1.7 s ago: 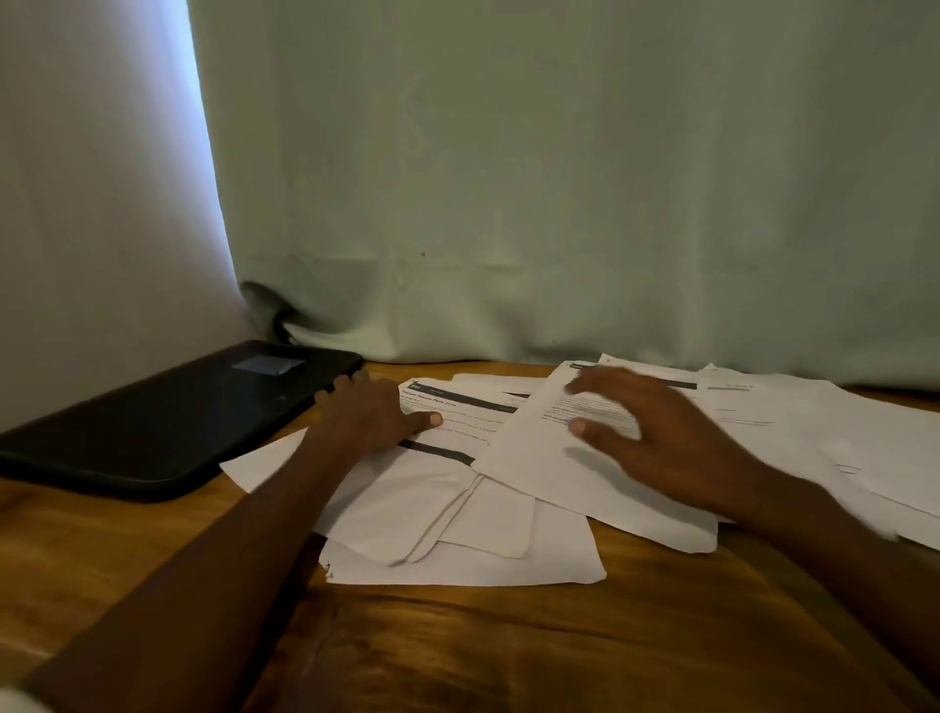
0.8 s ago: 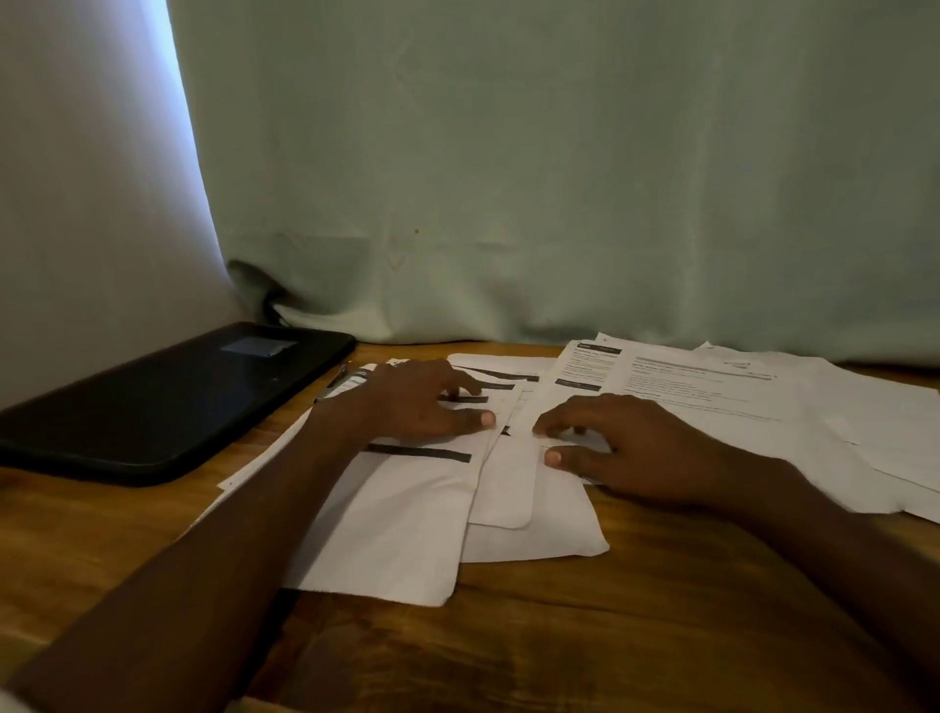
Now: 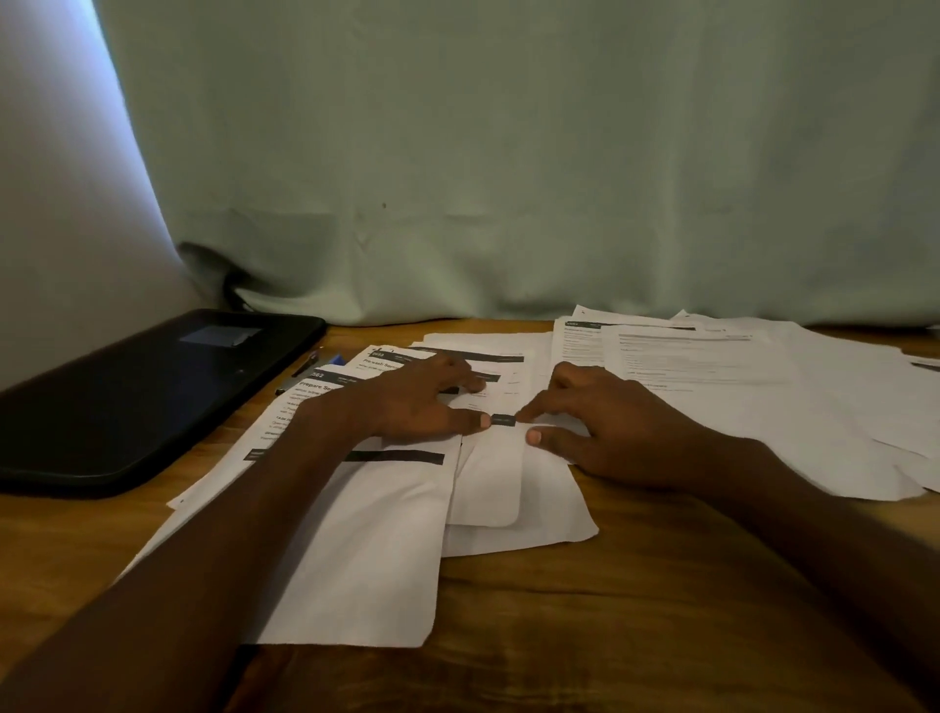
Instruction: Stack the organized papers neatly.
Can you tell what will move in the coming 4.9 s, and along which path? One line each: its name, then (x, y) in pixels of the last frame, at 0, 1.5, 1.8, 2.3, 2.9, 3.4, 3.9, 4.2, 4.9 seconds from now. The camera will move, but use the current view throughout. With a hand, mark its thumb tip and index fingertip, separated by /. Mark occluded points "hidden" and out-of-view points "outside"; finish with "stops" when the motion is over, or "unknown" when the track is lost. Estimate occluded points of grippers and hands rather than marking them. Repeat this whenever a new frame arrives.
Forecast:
printed sheet with black bands: (374, 375) (358, 363) stops
printed sheet with black bands: (489, 448) (403, 348) (422, 332) stops
printed sheet with black bands: (585, 353) (585, 353) (585, 353) (583, 358) (530, 334) (447, 407) (429, 378) (429, 378) hidden
printed sheet with grey header: (698, 390) (698, 390) (698, 390) (697, 404) (674, 379) (656, 427) (656, 442) (603, 461) (603, 461)
printed sheet with grey header: hidden hidden hidden hidden hidden (681, 341) (674, 392) (665, 399) (594, 354)
left hand: (487, 416)/(484, 383) (480, 390)/(470, 367) (523, 404)/(523, 374) (596, 357)/(548, 357) (538, 327)/(497, 289) (452, 357)/(404, 319) (654, 422)/(647, 380) (583, 414)/(603, 381) (534, 321)/(516, 307)
right hand: (527, 432)/(513, 411) (534, 437)/(532, 409) (572, 372)/(580, 369) (672, 375)/(695, 369) (697, 355)/(686, 335) (615, 386)/(631, 377) (680, 375)/(725, 369) (719, 357)/(733, 351) (655, 327)/(651, 340)

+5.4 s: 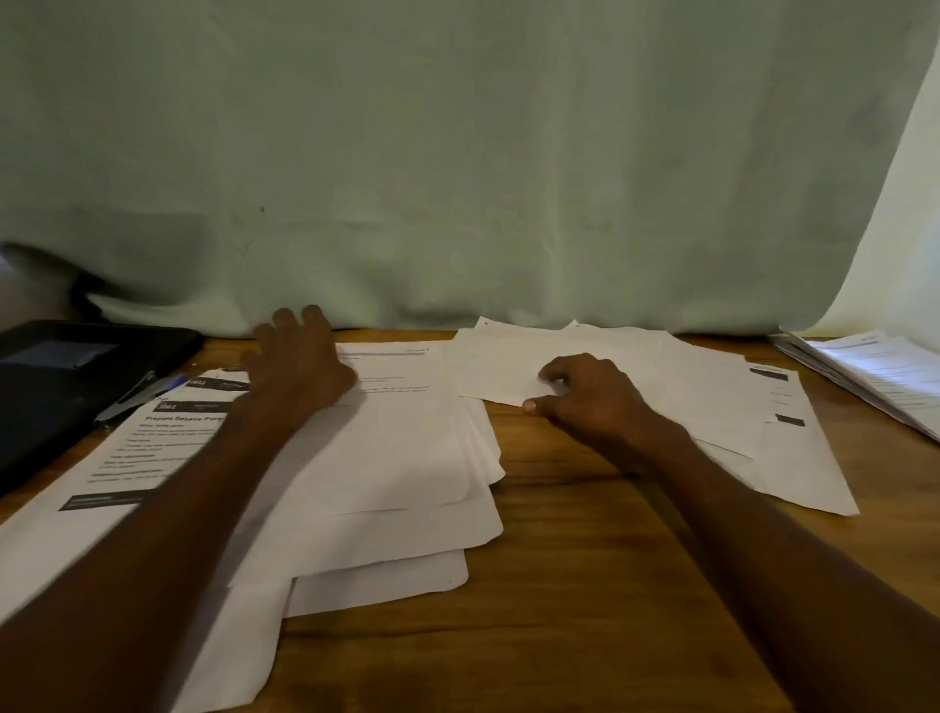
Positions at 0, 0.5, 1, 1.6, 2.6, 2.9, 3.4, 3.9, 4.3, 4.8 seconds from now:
printed sheet with grey header: (389, 434) (397, 492) stops
printed sheet with grey header: (536, 365) (540, 362) (536, 360) (552, 246) (405, 397) (413, 416) stops
printed sheet with grey header: hidden hidden hidden hidden (538, 353) (546, 318) (509, 182) (433, 241) (358, 286) (361, 352)
left hand: (352, 380)/(313, 329) (407, 342)/(401, 310) (419, 356)/(410, 327) (431, 289)/(420, 288) (329, 368)/(320, 351) (352, 358)/(318, 309) (420, 289)/(425, 280) (373, 304)/(369, 288) (306, 324)/(290, 317) (324, 363)/(280, 323)
right hand: (521, 400)/(541, 372) (568, 356)/(564, 360) (549, 384)/(558, 377) (630, 252)/(627, 252) (545, 388)/(562, 374) (586, 327)/(590, 329) (582, 262)/(551, 264) (531, 341)/(529, 338) (568, 367)/(568, 357) (564, 386)/(580, 373)

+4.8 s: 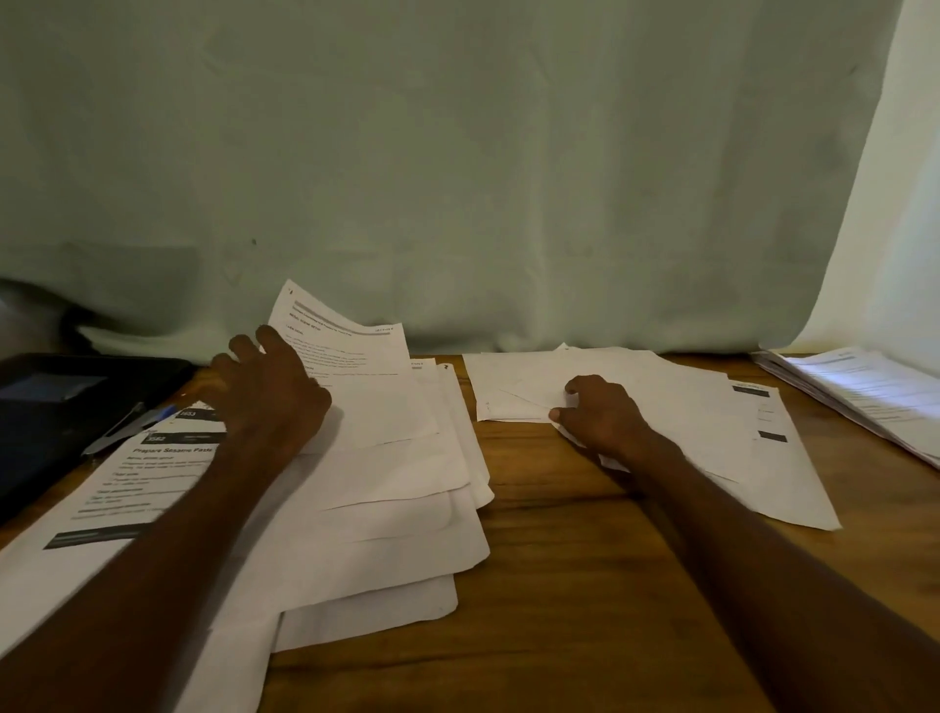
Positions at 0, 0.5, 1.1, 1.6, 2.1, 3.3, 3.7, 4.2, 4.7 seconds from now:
printed sheet with grey header: (350, 382) (294, 362) stops
printed sheet with grey header: (536, 385) (523, 298) (450, 320) (405, 423) (484, 448) (484, 448) (484, 448) hidden hidden
printed sheet with grey header: hidden (524, 380) (532, 384) (537, 387) (549, 319) (389, 428) (349, 477) stops
printed sheet with grey header: hidden hidden hidden hidden (521, 389) (532, 388) (544, 361) (517, 327) (487, 354)
left hand: (315, 392)/(271, 353) (444, 352)/(396, 322) (384, 318)/(379, 304) (349, 407)/(285, 347) (412, 346)/(373, 321) (308, 394)/(298, 375) (419, 369)/(388, 336) (444, 295)/(434, 269) (399, 316)/(396, 327)
right hand: (553, 408)/(568, 395) (560, 297)/(554, 291) (573, 309)/(567, 301) (529, 411)/(563, 391) (595, 318)/(585, 317) (523, 412)/(549, 393) (557, 355)/(567, 351) (603, 266)/(567, 257) (596, 296)/(568, 305)

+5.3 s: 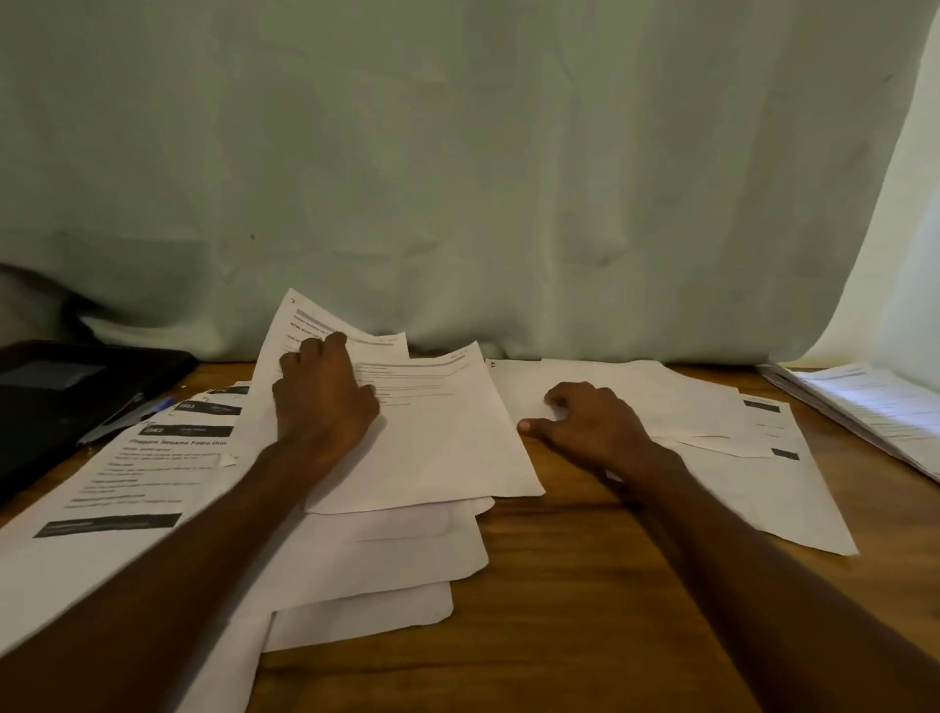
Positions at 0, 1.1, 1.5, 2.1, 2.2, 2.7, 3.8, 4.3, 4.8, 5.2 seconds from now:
printed sheet with grey header: (419, 434) (331, 479) stops
printed sheet with black bands: (551, 390) (519, 356) (492, 383) (441, 437) (447, 440) (361, 492) (361, 492) (361, 492) (361, 492) (462, 459)
printed sheet with grey header: hidden hidden hidden (582, 394) (582, 394) (580, 411) (517, 380) (513, 385) (367, 355) (308, 371)
left hand: (369, 388)/(344, 347) (416, 284)/(435, 289) (429, 315)/(439, 301) (384, 370)/(378, 372) (377, 380)/(364, 374) (414, 376)/(394, 328) (419, 314)/(418, 337) (419, 317)/(416, 342) (322, 327)/(311, 313) (261, 350)/(258, 340)
right hand: (519, 420)/(547, 397) (605, 268)/(547, 272) (593, 283)/(538, 286) (551, 416)/(581, 391) (545, 425)/(582, 400) (558, 411)/(592, 399) (640, 273)/(552, 282) (596, 313)/(577, 303) (598, 352)/(586, 350) (485, 416)/(516, 411)

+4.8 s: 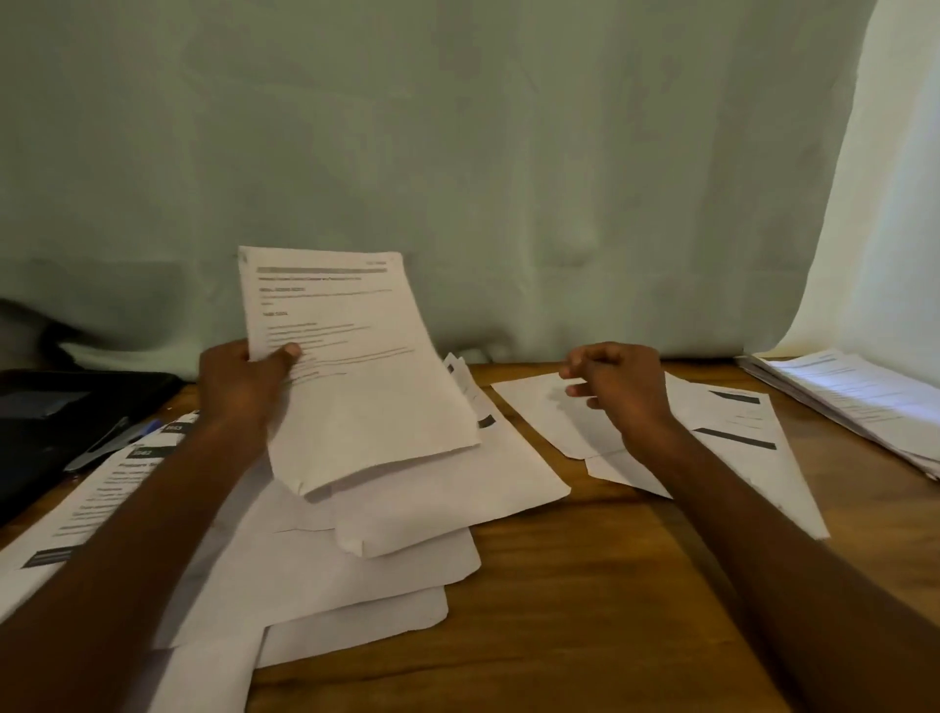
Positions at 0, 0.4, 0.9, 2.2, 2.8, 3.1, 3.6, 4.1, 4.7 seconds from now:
printed sheet with grey header: (301, 507) (301, 507) (301, 507) (301, 507) (429, 440) (422, 331) (452, 283) (465, 216) (465, 328)
printed sheet with black bands: (463, 485) (454, 464) (476, 404) (399, 410) (419, 418) (421, 388) (453, 389) (472, 371) hidden
printed sheet with grey header: (352, 368) (295, 387) (315, 362) (283, 386) (294, 376) (280, 354) (303, 349) (350, 323) (368, 361)
left hand: (307, 342)/(295, 328) (247, 368)/(243, 358) (265, 339)/(267, 327) (251, 371)/(240, 364) (247, 361)/(238, 347) (236, 342)/(229, 325) (250, 331)/(245, 308) (278, 304)/(269, 285) (311, 325)/(302, 301)
right hand: (579, 352)/(568, 351) (473, 421)/(503, 415) (529, 385)/(533, 384) (535, 404)/(535, 406) (480, 420)/(493, 410) (519, 382)/(521, 379) (533, 363)/(538, 361) (523, 358)/(522, 354) (502, 359)/(484, 366)

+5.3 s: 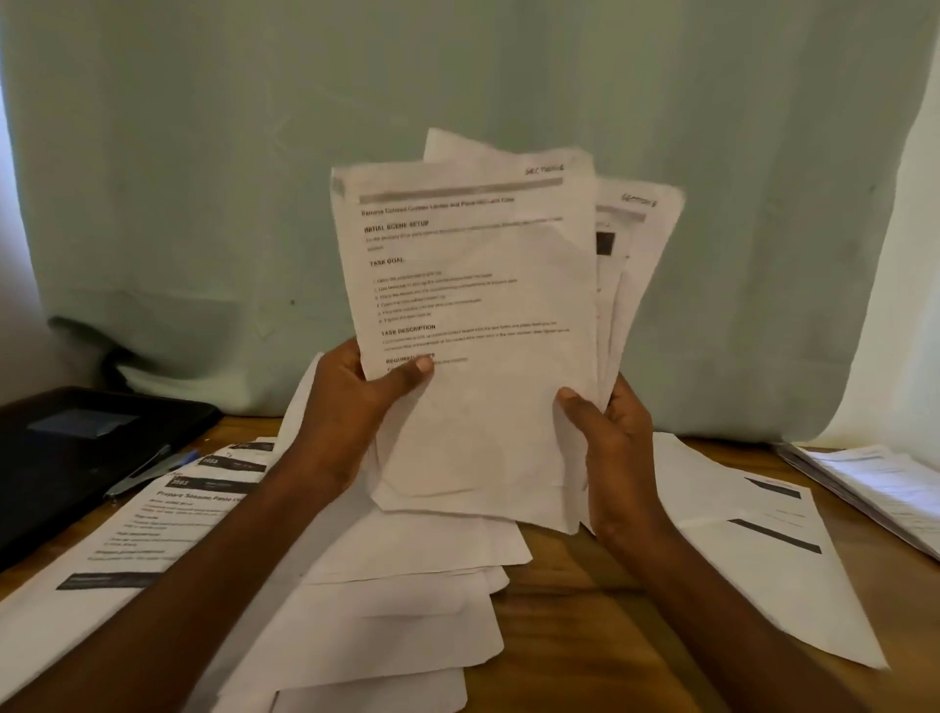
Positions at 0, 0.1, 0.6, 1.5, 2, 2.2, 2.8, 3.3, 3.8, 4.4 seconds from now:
printed sheet with grey header: (433, 544) (433, 544) (433, 544) (433, 544) (433, 544) (433, 544) (433, 544) (405, 512) (411, 524) (472, 471)
printed sheet with grey header: hidden hidden (388, 509) (456, 438) (494, 370) (522, 361) (529, 391) (367, 313) (463, 361) (447, 316)
printed sheet with grey header: (632, 279) (654, 296) (377, 229) (354, 216) (387, 194) (447, 213) hidden hidden hidden hidden
printed sheet with grey header: (470, 331) (478, 338) (322, 313) (293, 312) (320, 308) (356, 314) (424, 362) (255, 344) (333, 334) (288, 317)
left hand: (424, 370)/(416, 333) (431, 370)/(416, 333) (321, 373)/(305, 362) (309, 378)/(299, 356) (325, 371)/(317, 338) (341, 374)/(332, 345) (373, 387)/(367, 363) (247, 383)/(228, 374) (306, 387)/(297, 368) (275, 365)/(259, 349)
right hand: (569, 388)/(577, 354) (555, 393)/(565, 363) (519, 448)/(517, 440) (528, 453)/(535, 449) (557, 419)/(559, 414) (562, 416)/(566, 411) (522, 416)/(518, 410) (467, 486)/(497, 486) (480, 503)/(512, 504) (546, 459)/(554, 463)

